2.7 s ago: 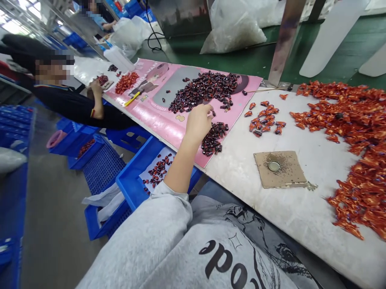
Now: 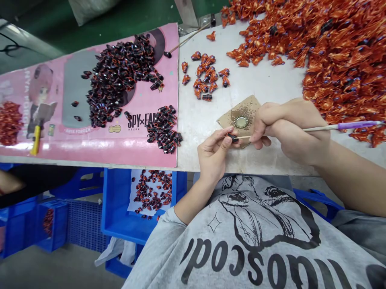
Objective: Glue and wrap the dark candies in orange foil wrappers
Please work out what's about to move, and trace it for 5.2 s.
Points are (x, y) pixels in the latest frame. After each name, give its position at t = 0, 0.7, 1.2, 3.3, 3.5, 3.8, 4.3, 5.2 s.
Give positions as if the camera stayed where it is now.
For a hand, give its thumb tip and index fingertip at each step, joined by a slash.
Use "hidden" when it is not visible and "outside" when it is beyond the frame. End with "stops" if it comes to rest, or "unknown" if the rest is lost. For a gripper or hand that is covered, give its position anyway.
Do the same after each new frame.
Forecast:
wooden glue stick with purple end: (310, 130) (284, 118) (310, 120) (290, 56) (290, 68) (286, 106) (270, 122) (267, 150)
dark candy piece: (234, 140) (234, 138) (234, 137) (237, 142) (236, 144) (232, 148) (211, 150) (219, 152)
orange foil wrapper: hidden hidden hidden hidden (277, 84) (247, 114) (224, 135) (223, 148)
left hand: (234, 138)/(231, 129) (234, 137)/(229, 130) (234, 136)/(229, 130) (238, 142)/(233, 135) (237, 145)/(233, 137) (230, 149)/(230, 139) (204, 149)/(212, 138) (221, 150)/(216, 139)
right hand: (256, 127)/(257, 145) (257, 112)/(258, 128) (250, 111)/(260, 136) (276, 73)/(271, 78) (279, 81)/(273, 88) (242, 121)/(234, 104) (230, 135)/(219, 134) (227, 159)/(211, 151)

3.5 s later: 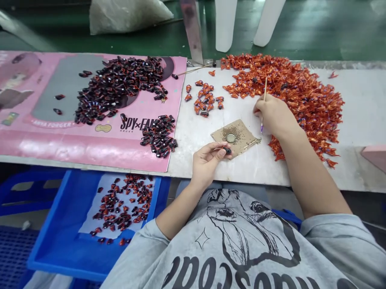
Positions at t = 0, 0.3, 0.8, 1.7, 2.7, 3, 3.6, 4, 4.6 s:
wooden glue stick with purple end: (264, 104) (262, 126) (253, 133) (253, 146) (257, 153) (256, 150) (250, 164) stops
dark candy piece: (227, 150) (227, 150) (214, 149) (222, 148) (226, 154) (228, 154) (227, 153) (235, 155) (228, 151)
orange foil wrapper: (256, 113) (237, 128) (220, 141) (222, 147) (226, 156) (228, 156) (228, 153) (235, 155) (222, 154)
left hand: (228, 151)/(225, 145) (225, 151)/(224, 145) (207, 147)/(212, 141) (221, 147)/(217, 140) (234, 163)/(228, 154) (216, 165)/(221, 152) (220, 151)/(225, 160) (234, 158)/(233, 161) (220, 146)/(226, 159)
right hand: (257, 112)/(253, 116) (233, 133)/(228, 120) (224, 142)/(217, 139) (222, 158)/(214, 147) (223, 162)/(223, 159) (223, 161)/(221, 153) (226, 169)/(228, 157) (228, 160)/(237, 165) (228, 174)/(238, 168)

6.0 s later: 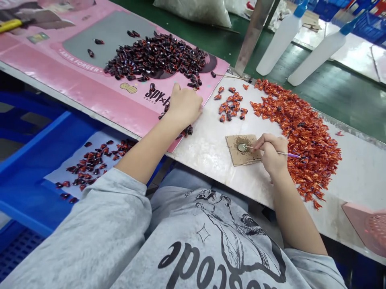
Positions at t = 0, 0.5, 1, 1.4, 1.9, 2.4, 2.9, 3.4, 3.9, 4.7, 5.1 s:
wooden glue stick with purple end: hidden hidden hidden (277, 163) (278, 164) (276, 161) (277, 164) (280, 163) (278, 165) (276, 167) (310, 148)
dark candy piece: hidden (211, 104) (232, 148) (233, 149) (234, 151) (234, 150) (234, 149) (234, 150) stops
left hand: (203, 107)/(200, 110) (213, 111)/(216, 111) (234, 151)/(232, 142) (237, 151)/(232, 145) (237, 152)/(233, 146) (237, 152)/(234, 146) (237, 152)/(233, 146) (237, 151)/(232, 145) (238, 153)/(234, 148) stops

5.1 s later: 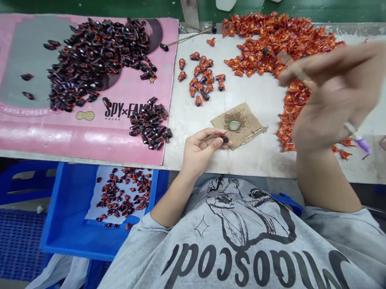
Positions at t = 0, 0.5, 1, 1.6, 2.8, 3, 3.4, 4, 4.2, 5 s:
wooden glue stick with purple end: (323, 98) (289, 69) (271, 82) (290, 112) (298, 121) (291, 122) (292, 126) (293, 128) (291, 130) (293, 127)
dark candy piece: (224, 139) (225, 140) (224, 143) (222, 138) (241, 124) (241, 123) (246, 129) stops
orange foil wrapper: hidden hidden (259, 95) (248, 114) (249, 123) (247, 122) (252, 129) (254, 128) (255, 129) (252, 130)
left hand: (226, 139)/(222, 134) (230, 141)/(225, 136) (228, 144)/(223, 137) (223, 139)/(222, 131) (257, 129)/(247, 117) (254, 126)/(246, 118) (257, 134)/(248, 121) (257, 137)/(254, 123) (261, 140)/(254, 129) (253, 131)/(248, 126)
right hand: (339, 81)/(308, 77) (271, 78)/(263, 76) (261, 92)/(257, 97) (250, 109)/(241, 108) (251, 133)/(244, 118) (242, 137)/(237, 119) (242, 138)/(239, 127) (241, 140)/(243, 126) (245, 140)/(244, 129) (238, 140)/(242, 126)

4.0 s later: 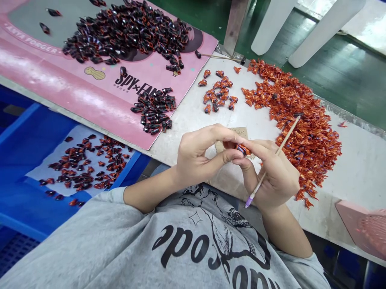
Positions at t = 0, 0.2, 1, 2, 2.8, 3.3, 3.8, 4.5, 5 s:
wooden glue stick with purple end: (273, 162) (271, 163) (273, 161) (279, 161) (257, 156) (269, 147) (260, 151) (258, 146) (260, 146)
dark candy piece: (240, 149) (240, 151) (238, 150) (234, 151) (233, 147) (201, 102) hidden hidden hidden
orange foil wrapper: (245, 150) (245, 151) (242, 151) (238, 153) (238, 147) (204, 105) hidden hidden hidden
left hand: (245, 158)/(246, 146) (247, 162)/(245, 151) (243, 152)/(241, 146) (238, 159)/(229, 164) (230, 145)/(226, 148) (202, 101)/(197, 105) (164, 106)/(170, 103) (171, 101)/(179, 109) (169, 103)/(179, 111)
right hand: (231, 156)/(237, 145) (234, 157)/(236, 148) (229, 155)/(236, 145) (234, 154)/(229, 146) (229, 150)/(232, 151) (256, 130)/(245, 131) (250, 141)/(246, 150) (245, 138)/(247, 147) (247, 141)/(246, 148)

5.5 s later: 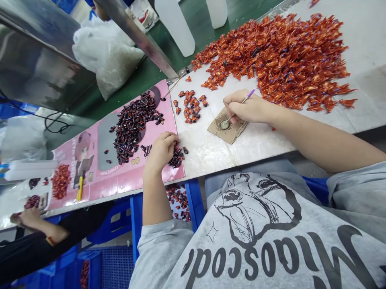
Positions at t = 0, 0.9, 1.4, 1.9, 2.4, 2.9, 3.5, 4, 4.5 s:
wooden glue stick with purple end: (240, 106) (245, 103) (241, 112) (239, 120) (248, 110) (244, 115) (248, 110) (242, 117) (242, 121)
left hand: (172, 141)/(180, 144) (212, 145)/(207, 138) (209, 143)/(207, 138) (208, 141)/(206, 137) (211, 141)/(208, 138) (211, 141)/(207, 137) (212, 141)/(208, 137) (213, 141)/(211, 137) (215, 140)/(212, 137)
right hand: (231, 111)/(234, 117) (230, 112)/(231, 118) (222, 119)/(226, 121) (223, 129)/(225, 132) (227, 116)/(231, 125) (222, 123)/(229, 128) (228, 116)/(233, 124) (224, 124)/(228, 131) (222, 128)/(228, 133)

